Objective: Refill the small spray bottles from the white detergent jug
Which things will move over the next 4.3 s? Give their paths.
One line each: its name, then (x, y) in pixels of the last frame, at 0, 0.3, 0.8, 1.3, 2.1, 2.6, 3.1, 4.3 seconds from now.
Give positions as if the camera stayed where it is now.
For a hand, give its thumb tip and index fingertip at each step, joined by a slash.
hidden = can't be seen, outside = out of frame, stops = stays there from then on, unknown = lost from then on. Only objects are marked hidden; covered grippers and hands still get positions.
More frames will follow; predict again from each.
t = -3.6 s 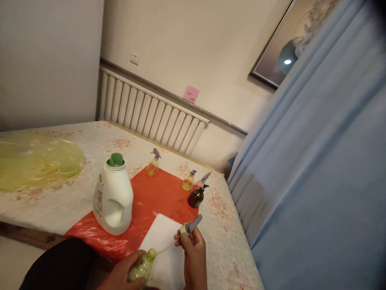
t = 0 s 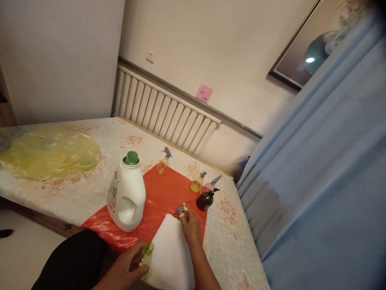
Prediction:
small yellow translucent spray bottle: (144, 261) (146, 263) (146, 268) (145, 273) (139, 272) (128, 272) (121, 274) (154, 200)
white detergent jug with green spout: (127, 194) (127, 194) (127, 194) (127, 194) (127, 194) (127, 194) (130, 185) (189, 222)
left hand: (148, 265)/(153, 246) (149, 267)/(155, 247) (150, 279)/(158, 254) outside/(155, 254) outside/(150, 252) outside/(143, 254) outside/(136, 253) (156, 201)/(159, 188)

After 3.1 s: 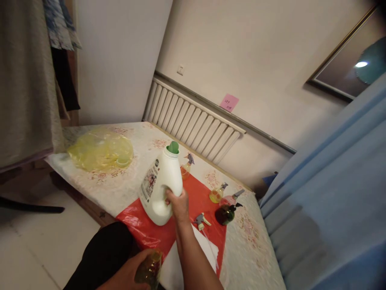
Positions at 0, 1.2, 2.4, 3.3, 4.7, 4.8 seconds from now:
small yellow translucent spray bottle: (149, 270) (178, 203) stops
white detergent jug with green spout: (161, 186) (215, 234) (208, 231) (210, 228) (215, 226) (214, 225)
left hand: outside/(162, 253) (180, 205)/(182, 192) (181, 212)/(187, 199) stops
right hand: (167, 190)/(169, 191) (229, 238)/(232, 245) (223, 227)/(219, 223) (221, 221)/(217, 216) (220, 214)/(217, 210) (219, 213)/(216, 210)

